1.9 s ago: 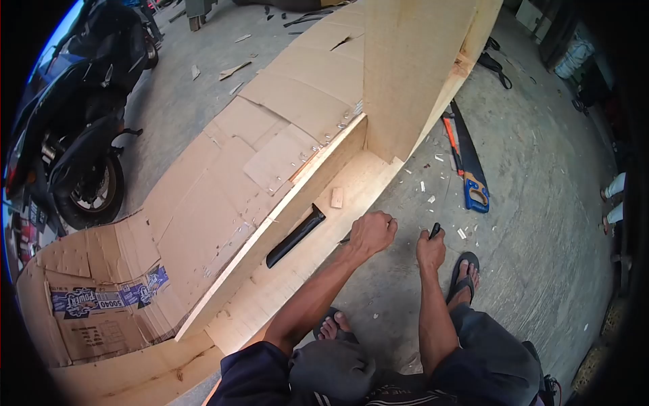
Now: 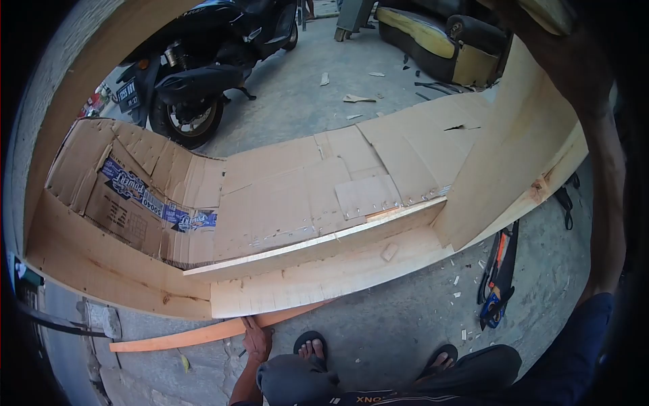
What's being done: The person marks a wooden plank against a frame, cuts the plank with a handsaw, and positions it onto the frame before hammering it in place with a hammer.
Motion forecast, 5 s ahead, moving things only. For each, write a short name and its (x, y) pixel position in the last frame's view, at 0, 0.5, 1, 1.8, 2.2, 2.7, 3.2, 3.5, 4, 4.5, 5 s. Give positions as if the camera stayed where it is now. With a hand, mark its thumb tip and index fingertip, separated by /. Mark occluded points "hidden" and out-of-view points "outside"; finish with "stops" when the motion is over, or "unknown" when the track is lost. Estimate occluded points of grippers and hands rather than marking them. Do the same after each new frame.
long orange wooden plank: (228, 329) (298, 334) (365, 330) (419, 320) (343, 314) (436, 276) (457, 268) (463, 258) (468, 252) (460, 254) (465, 250)
small dark pencil: (242, 352) hidden hidden hidden hidden hidden hidden (353, 294) (358, 284) stops

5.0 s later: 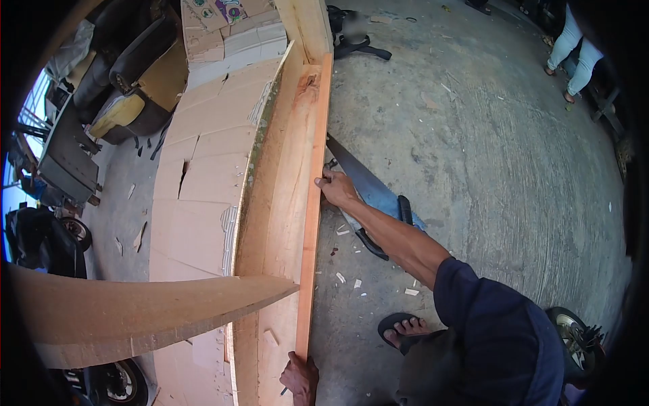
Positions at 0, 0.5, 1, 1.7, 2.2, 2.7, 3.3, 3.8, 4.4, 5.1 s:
long orange wooden plank: (308, 264) (308, 269) (306, 312) (304, 343) (306, 309) (306, 308) (306, 295) (303, 335) outside outside
small dark pencil: (284, 391) (281, 389) hidden hidden outside hidden hidden hidden outside outside
left hand: (312, 357)/(296, 356) (312, 358)/(296, 356) (310, 358)/(291, 360) outside outside outside outside outside outside outside/(299, 396)
right hand: (315, 177)/(319, 172) (316, 175)/(317, 168) (313, 173)/(313, 166) (314, 170)/(314, 167) (314, 173)/(320, 166) (314, 173)/(319, 164) (310, 202)/(326, 185) (308, 240)/(317, 233) outside outside

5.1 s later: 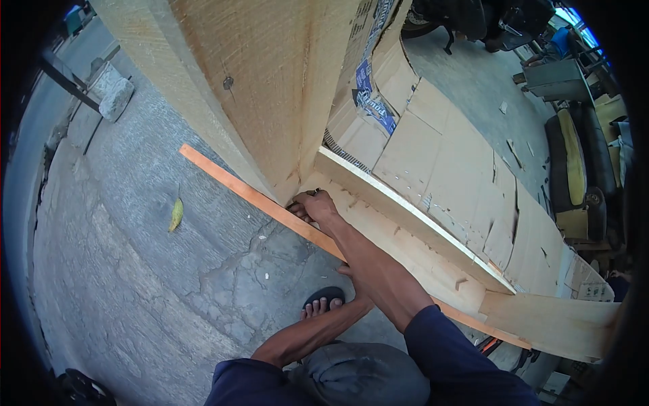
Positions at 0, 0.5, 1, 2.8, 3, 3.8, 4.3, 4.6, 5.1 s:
long orange wooden plank: (330, 245) (339, 265) (392, 308) hidden hidden hidden hidden hidden hidden
small dark pencil: (301, 200) (381, 270) (467, 351) hidden hidden hidden hidden hidden hidden
left hand: (358, 257)/(366, 258) (355, 269)/(352, 263) (334, 300)/(346, 286) unknown
right hand: (296, 192)/(293, 200) (368, 266)/(362, 259) (452, 359)/(453, 356) unknown

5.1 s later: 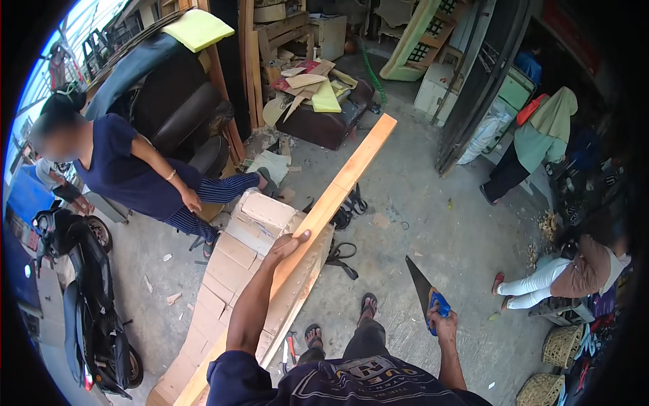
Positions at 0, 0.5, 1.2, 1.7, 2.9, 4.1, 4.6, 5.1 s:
long orange wooden plank: (283, 267) (275, 282) (255, 320) (277, 283) (292, 253) stops
handsaw with blue handle: (426, 292) (397, 156) (327, 172) (343, 160) (400, 218) (380, 210) (344, 196) (341, 195)
left hand: (311, 230)/(299, 233) (310, 233)/(287, 241) (297, 268)/(276, 250) (295, 274)/(275, 258) (310, 199)/(301, 216) (314, 197)/(305, 216) stops
right hand: (430, 314)/(431, 310) (386, 188)/(390, 168) (335, 193)/(328, 177) (355, 197)/(353, 187) (423, 230)/(408, 212) (414, 229)/(401, 206) (389, 226)/(377, 205) (384, 224)/(372, 202)

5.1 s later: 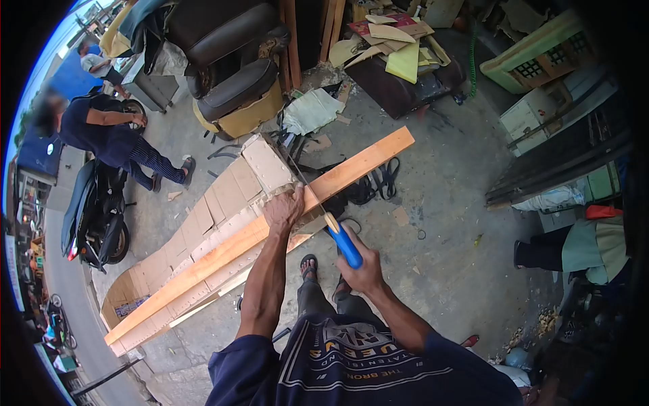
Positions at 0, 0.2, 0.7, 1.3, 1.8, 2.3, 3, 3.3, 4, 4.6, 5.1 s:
handsaw with blue handle: (318, 203) (356, 268) (319, 202) (338, 241) (358, 273) (328, 218) (354, 272) (314, 200) (308, 190) (350, 262) (339, 240)
right hand: (347, 265)/(351, 232) (372, 304)/(374, 271) (350, 270)/(354, 238) (360, 290)/(362, 256) (373, 310)/(374, 278) (357, 279)/(360, 247) (375, 313)/(373, 280) (339, 253)/(341, 222) (343, 254)/(345, 223) (364, 289)/(367, 257) (363, 285)/(361, 253)

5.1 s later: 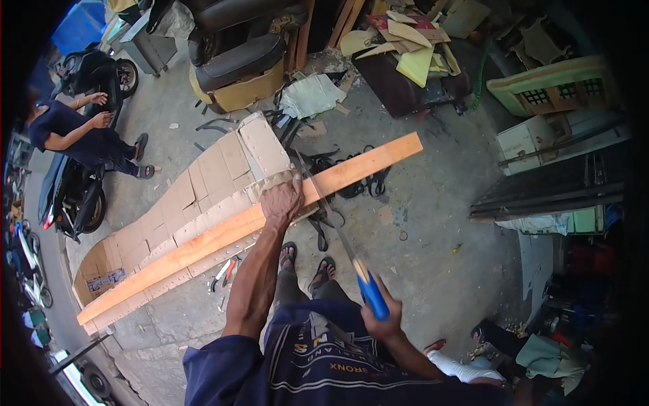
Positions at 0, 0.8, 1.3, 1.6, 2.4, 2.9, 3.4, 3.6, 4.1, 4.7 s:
long orange wooden plank: (248, 220) (247, 221) (247, 221) (247, 221) (249, 221) (248, 221) (248, 220) (250, 219) (217, 237) (186, 255)
handsaw with blue handle: (345, 244) (341, 235) (311, 177) (340, 232) (334, 218) (312, 175) (340, 236) (333, 213) (381, 227) hidden
left hand: (296, 169)/(286, 183) (297, 167)/(288, 180) (301, 168)/(290, 186) (301, 167)/(291, 182) (300, 170)/(290, 187) (301, 173)/(290, 189) (301, 175)/(290, 190) (300, 175)/(287, 190) (292, 166)/(281, 183) (261, 187)/(252, 176)
right hand: (364, 292)/(366, 260) (362, 289)/(364, 253) (335, 235)/(342, 205) (357, 284)/(363, 251) (350, 266)/(357, 233) (337, 241)/(344, 211) (363, 297)/(370, 265) (356, 272)/(363, 240) (383, 268)/(391, 244) (286, 223)/(276, 187)

